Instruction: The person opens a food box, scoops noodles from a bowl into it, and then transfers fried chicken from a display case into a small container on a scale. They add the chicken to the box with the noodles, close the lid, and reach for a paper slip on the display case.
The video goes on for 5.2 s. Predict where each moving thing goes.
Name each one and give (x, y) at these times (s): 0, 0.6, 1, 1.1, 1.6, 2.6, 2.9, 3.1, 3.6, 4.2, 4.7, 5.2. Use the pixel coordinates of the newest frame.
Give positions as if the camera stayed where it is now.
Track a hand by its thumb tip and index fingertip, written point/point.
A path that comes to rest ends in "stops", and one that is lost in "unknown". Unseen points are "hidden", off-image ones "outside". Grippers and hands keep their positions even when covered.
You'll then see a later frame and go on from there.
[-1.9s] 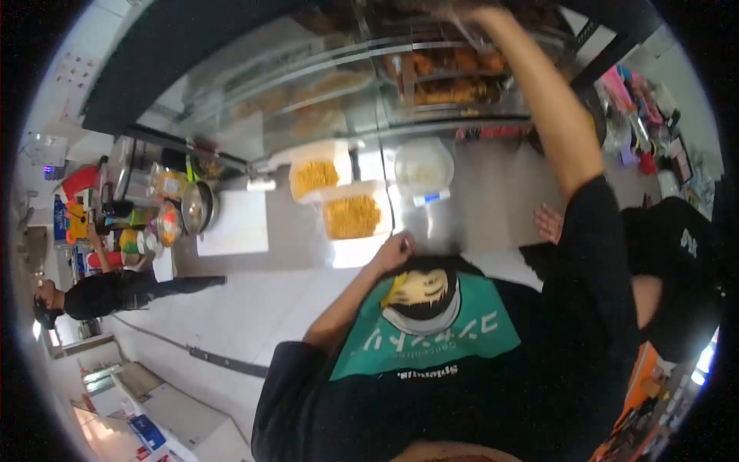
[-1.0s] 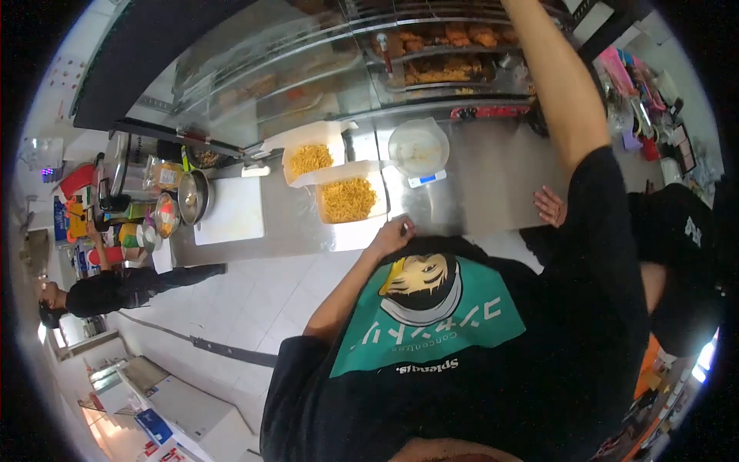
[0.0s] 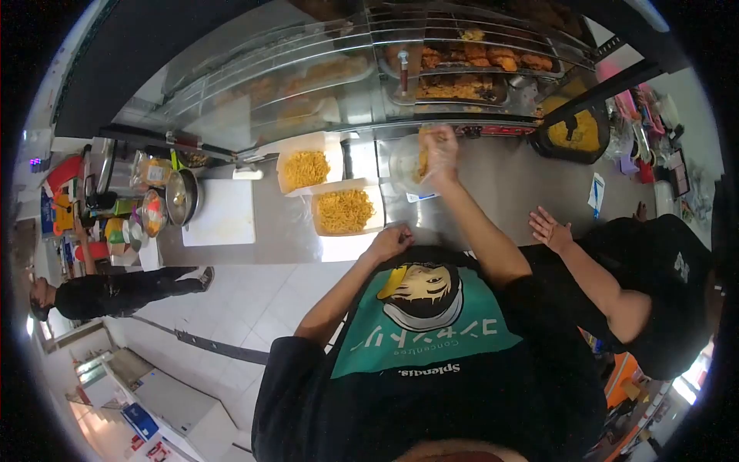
handful of fried chicken bites: (425, 152) (414, 162) stops
left hand: (413, 236)/(408, 232) (414, 235)/(408, 231) (414, 235)/(408, 231) (414, 236)/(408, 232) (414, 234)/(409, 231) (535, 242)/(621, 280) (581, 233)/(617, 258) (481, 205)/(485, 211) (415, 184)/(411, 189) (415, 185)/(408, 184) (400, 188)/(399, 184) (414, 205)/(411, 212)
right hand: (424, 131)/(430, 127) (474, 159)/(473, 144) (461, 151)/(461, 144) (450, 151)/(448, 145) (425, 160)/(423, 150) (432, 149)/(433, 137) (433, 149)/(429, 140) (433, 148)/(429, 141) (427, 149)/(424, 142) (507, 108)/(508, 96) (458, 158)/(458, 149) (462, 152)/(464, 147)

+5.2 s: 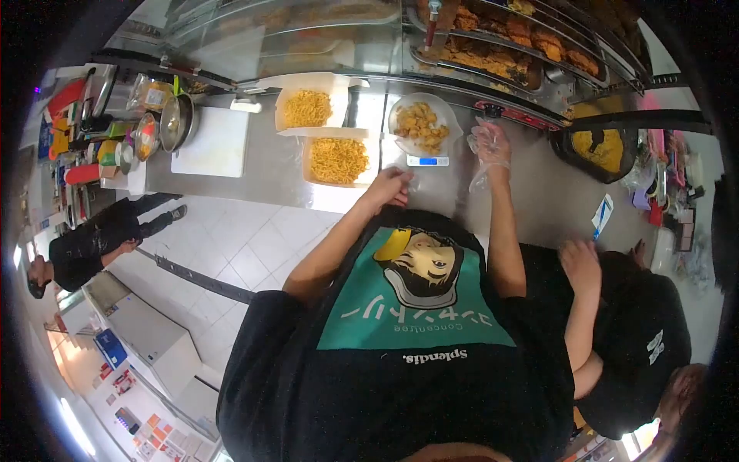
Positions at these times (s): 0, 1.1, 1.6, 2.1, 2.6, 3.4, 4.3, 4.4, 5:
round translucent plastic container: (423, 124) (423, 124) (423, 124) (423, 124) (423, 124) (390, 143) (434, 127) stops
handful of fried chicken bites: (420, 125) (420, 125) (420, 125) (420, 125) (420, 125) (378, 141) (364, 146) (366, 145) (360, 148)
small fried chicken piece: hidden (441, 125) (482, 111) (517, 115) hidden hidden hidden hidden hidden
left hand: (412, 170)/(408, 176) (412, 182)/(408, 186) (414, 181)/(410, 187) (414, 179)/(414, 183) (418, 162)/(414, 164) (344, 165)/(320, 143) (326, 162)/(315, 145) (328, 164)/(322, 144) (321, 164)/(318, 153)
right hand: (478, 129)/(481, 124) (441, 124)/(442, 118) (498, 109)/(492, 96) (525, 103)/(516, 92) (507, 118)/(512, 114) (409, 151)/(428, 134) (470, 137)/(483, 133) (436, 141)/(446, 131) (364, 147)/(363, 135)

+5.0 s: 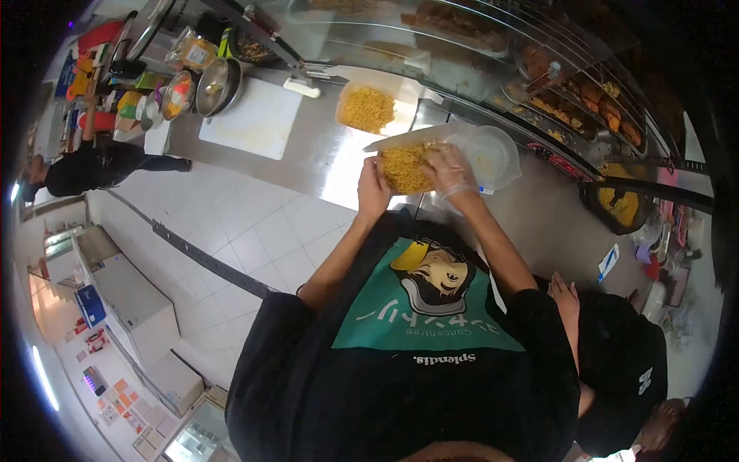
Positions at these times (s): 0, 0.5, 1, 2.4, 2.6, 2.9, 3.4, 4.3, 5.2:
paper food box of noodles: (410, 166) (399, 163) (419, 200) (608, 268) stops
handful of fried chicken bites: (427, 163) (420, 158) (434, 200) hidden hidden hidden hidden hidden hidden
handful of fried chicken bites: hidden hidden hidden hidden hidden hidden hidden (623, 105) (486, 158)
left hand: (380, 167)/(379, 156) (363, 171)/(359, 158) (381, 196)/(382, 185) unknown
right hand: (429, 162)/(431, 150) (483, 159)/(487, 153) (454, 204)/(453, 209) unknown

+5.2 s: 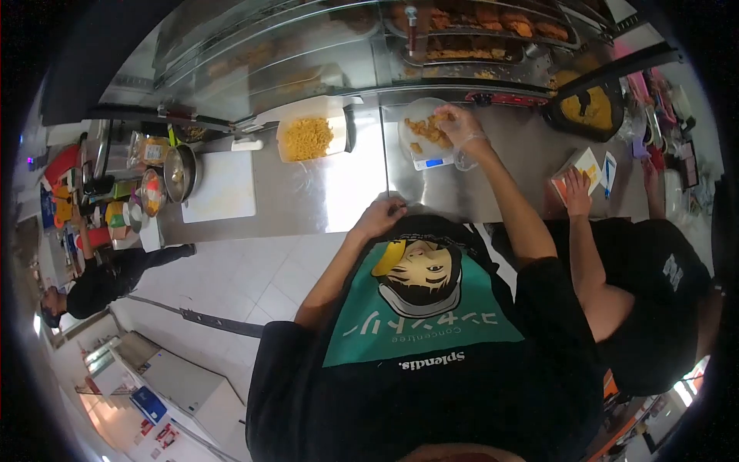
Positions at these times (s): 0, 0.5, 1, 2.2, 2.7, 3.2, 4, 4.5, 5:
paper food box of noodles: (311, 136) (311, 136) (311, 136) (311, 136) (311, 136) (311, 136) (331, 143) (343, 149) (348, 146)
round translucent plastic container: (428, 129) (428, 129) (428, 129) (428, 129) (428, 129) (428, 129) (407, 126) (369, 136) (434, 125)
handful of fried chicken bites: (428, 131) (428, 134) (428, 134) (428, 134) (428, 134) (428, 134) (410, 131) (352, 132) (367, 134)
left hand: (406, 208)/(403, 202) (409, 210)/(406, 204) (408, 209)/(406, 202) (406, 205)/(405, 202) (384, 190)/(383, 183) (302, 172)/(300, 172) (304, 155)/(301, 152) (318, 164)/(313, 160) (310, 157)/(316, 162)
right hand: (440, 120)/(436, 110) (455, 116)/(449, 109) (453, 102)/(451, 99) outside (448, 92)/(446, 84) (485, 132)/(487, 130) (431, 120)/(439, 110) (352, 137)/(366, 114) (459, 122)/(466, 124)

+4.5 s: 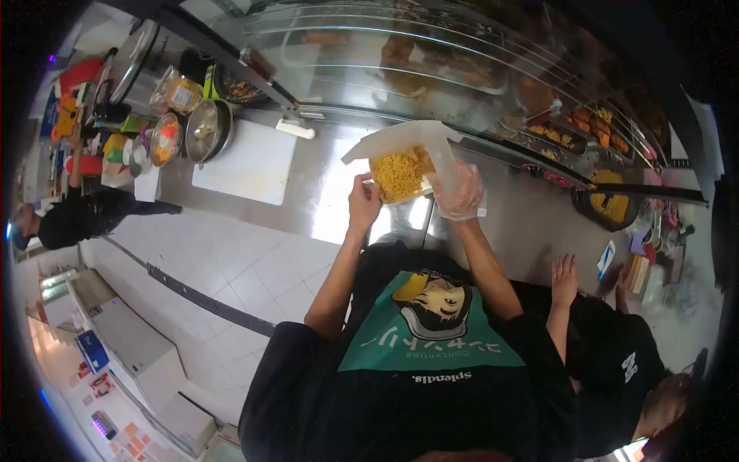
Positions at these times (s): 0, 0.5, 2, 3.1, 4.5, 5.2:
paper food box of noodles: (403, 173) (407, 172) (389, 186) (545, 264) (588, 258) (588, 258)
round translucent plastic container: (450, 179) (493, 182) (515, 195) stops
handful of fried chicken bites: (427, 165) (428, 167) (411, 179) (538, 266) hidden hidden
left hand: (377, 181)/(371, 174) (369, 170)/(371, 176) (355, 182)/(355, 182) (530, 231)/(527, 230) unknown
right hand: (432, 173)/(455, 158) (517, 189)/(518, 190) (422, 167)/(431, 165) (516, 320)/(505, 316) (569, 267)/(574, 265) unknown

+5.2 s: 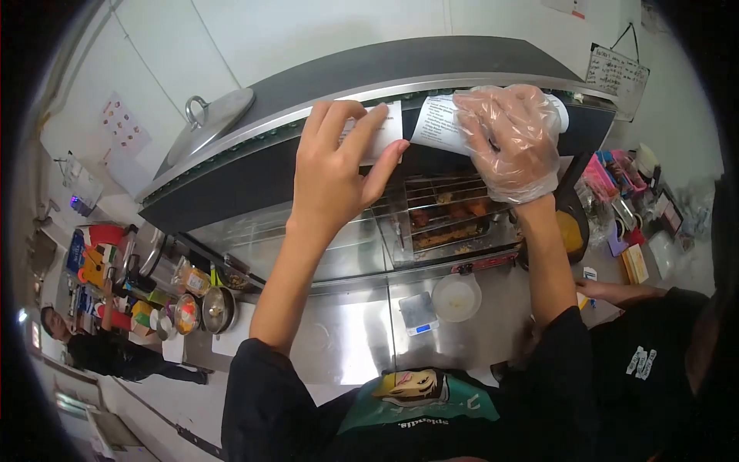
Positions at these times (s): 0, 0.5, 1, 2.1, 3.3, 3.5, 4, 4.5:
left hand: (397, 141)/(389, 109) (452, 263)/(449, 232) (453, 351)/(454, 343) (494, 359)/(493, 345) (349, 436)/(343, 436) (355, 425)/(350, 426) (383, 395)/(380, 395) (380, 390)/(378, 394)
right hand: (475, 112)/(470, 99) (550, 232)/(527, 232) (452, 311)/(450, 315) (490, 316)/(482, 319) (395, 365)/(392, 368) (395, 361)/(396, 361) (412, 328)/(410, 328) (420, 317)/(416, 320)

